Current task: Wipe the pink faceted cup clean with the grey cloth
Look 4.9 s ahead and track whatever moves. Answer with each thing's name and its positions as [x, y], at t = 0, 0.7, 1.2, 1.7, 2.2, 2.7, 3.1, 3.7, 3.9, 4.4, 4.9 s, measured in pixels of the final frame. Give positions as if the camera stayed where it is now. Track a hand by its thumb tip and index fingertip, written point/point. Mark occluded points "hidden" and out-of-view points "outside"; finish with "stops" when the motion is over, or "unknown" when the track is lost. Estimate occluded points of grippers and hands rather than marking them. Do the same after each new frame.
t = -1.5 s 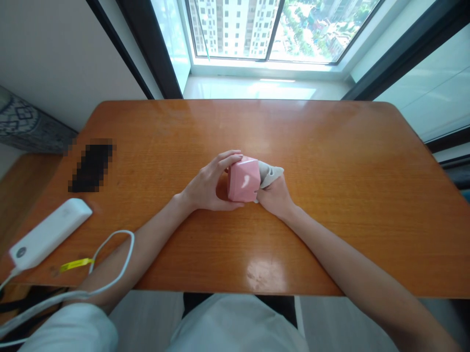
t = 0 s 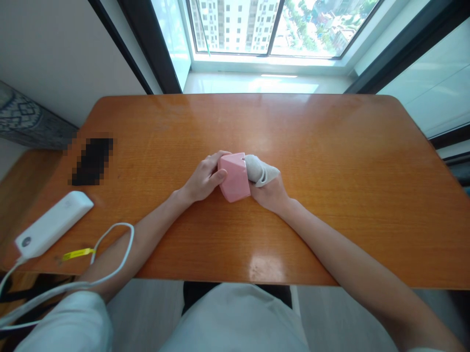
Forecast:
pink faceted cup: [234, 177] [241, 171] [232, 178] [241, 171] [230, 175] [234, 173] [242, 167] [234, 170] [230, 175] stops
grey cloth: [259, 171] [265, 163] [257, 174] [266, 163] [259, 174] [260, 168] [268, 162] [261, 170] [257, 176] [258, 170] [257, 168]
left hand: [227, 173]/[235, 161] [239, 196]/[242, 157] [218, 172]/[237, 151] [242, 200]/[244, 161] [233, 198]/[233, 144] [236, 210]/[233, 142] [241, 195]/[240, 157] [236, 197]/[233, 140] [230, 196]/[234, 145] [230, 208]/[233, 141] [236, 200]/[233, 142]
right hand: [240, 179]/[235, 171] [240, 170]/[235, 163] [238, 181]/[234, 172] [239, 169]/[235, 162] [239, 181]/[236, 174] [240, 174]/[238, 168] [239, 165]/[239, 161] [238, 174]/[240, 145] [235, 179]/[235, 152] [236, 173]/[233, 154] [238, 171]/[231, 158]

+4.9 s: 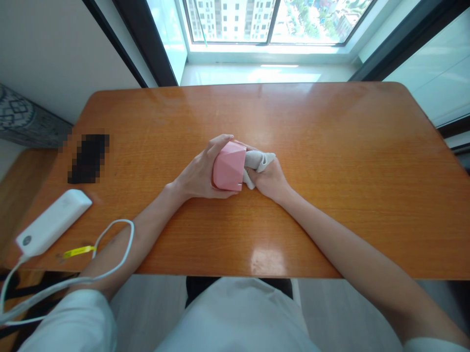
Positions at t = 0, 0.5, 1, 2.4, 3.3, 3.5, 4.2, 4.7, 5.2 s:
pink faceted cup: [229, 166] [228, 170] [228, 170] [236, 164] [237, 162] [239, 163] [233, 170] [236, 164] [239, 165]
left hand: [236, 195]/[231, 135] [234, 197]/[234, 137] [232, 196]/[234, 141] [240, 192]/[237, 143] [238, 192]/[233, 146] [238, 197]/[236, 144] [223, 176]/[234, 155] [235, 206]/[238, 144] [236, 199]/[236, 142]
right hand: [237, 166]/[229, 152] [235, 174]/[233, 139] [243, 170]/[245, 144] [241, 165]/[245, 166] [238, 162]/[236, 157] [241, 164]/[235, 157] [240, 170]/[242, 167] [240, 164]/[240, 161] [241, 168]/[238, 160]

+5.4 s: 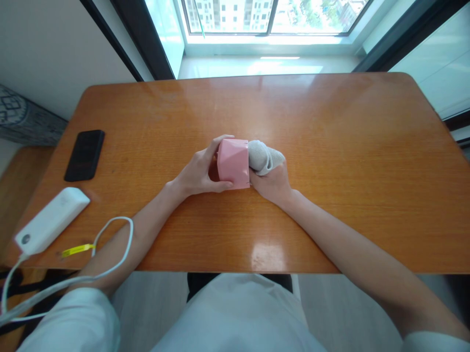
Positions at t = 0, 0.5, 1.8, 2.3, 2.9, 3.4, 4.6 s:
grey cloth: [263, 158] [259, 154] [256, 155] [264, 152] [256, 168] [265, 144] [239, 192]
left hand: [233, 194]/[233, 140] [225, 195]/[230, 129] [215, 179]/[226, 128] [241, 193]/[238, 140] [216, 165]/[236, 141] [241, 192]/[238, 139] unknown
right hand: [240, 166]/[241, 159] [238, 162]/[243, 159] [237, 162]/[242, 163] [241, 161]/[240, 154] [237, 171]/[249, 178] [240, 153]/[246, 146] [231, 181]/[229, 191]

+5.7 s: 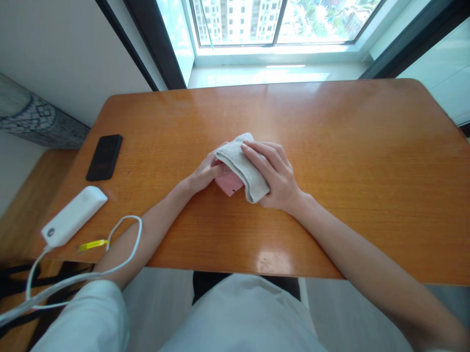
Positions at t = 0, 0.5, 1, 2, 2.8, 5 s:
pink faceted cup: [231, 174] [247, 162] [240, 156] [244, 156] [241, 157] [251, 163]
grey cloth: [244, 164] [259, 147] [259, 141] [263, 140] [256, 143] [260, 147]
left hand: [234, 167]/[241, 156] [253, 183]/[250, 146] [234, 166]/[231, 141] [249, 170]/[236, 142] [247, 169]/[234, 142] unknown
right hand: [246, 186]/[244, 150] [257, 161]/[260, 130] [251, 159]/[251, 130] [256, 158]/[256, 129] [254, 161]/[253, 132] [254, 156]/[253, 127]

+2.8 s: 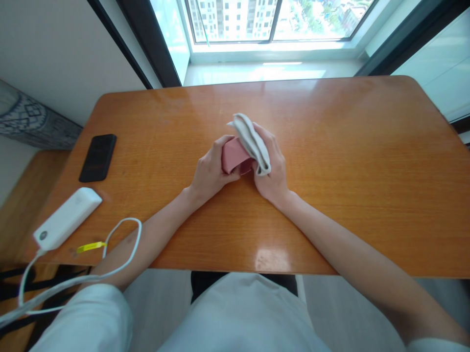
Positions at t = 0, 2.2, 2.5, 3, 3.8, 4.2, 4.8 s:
pink faceted cup: [237, 155] [247, 162] [239, 156] [233, 154] [242, 135] stops
grey cloth: [252, 142] [256, 146] [254, 138] [244, 130] [260, 120] [257, 120] [264, 118]
right hand: [250, 160]/[248, 130] [250, 154]/[249, 125] [253, 151]/[250, 126] [238, 154]/[237, 123] [255, 135]/[255, 108] [256, 133]/[252, 110] [259, 132]/[253, 112]

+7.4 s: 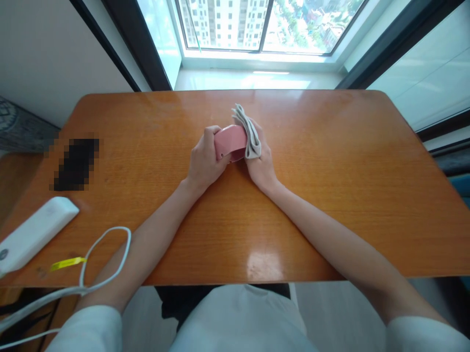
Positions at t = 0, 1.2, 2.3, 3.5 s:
grey cloth: [248, 132] [240, 135] [237, 143] [249, 131]
left hand: [237, 150]/[221, 134] [233, 148]/[220, 136] [238, 154]/[233, 136] [237, 154]/[224, 137]
right hand: [244, 144]/[244, 116] [237, 154]/[236, 122] [232, 157]/[230, 136] [245, 146]/[247, 118]

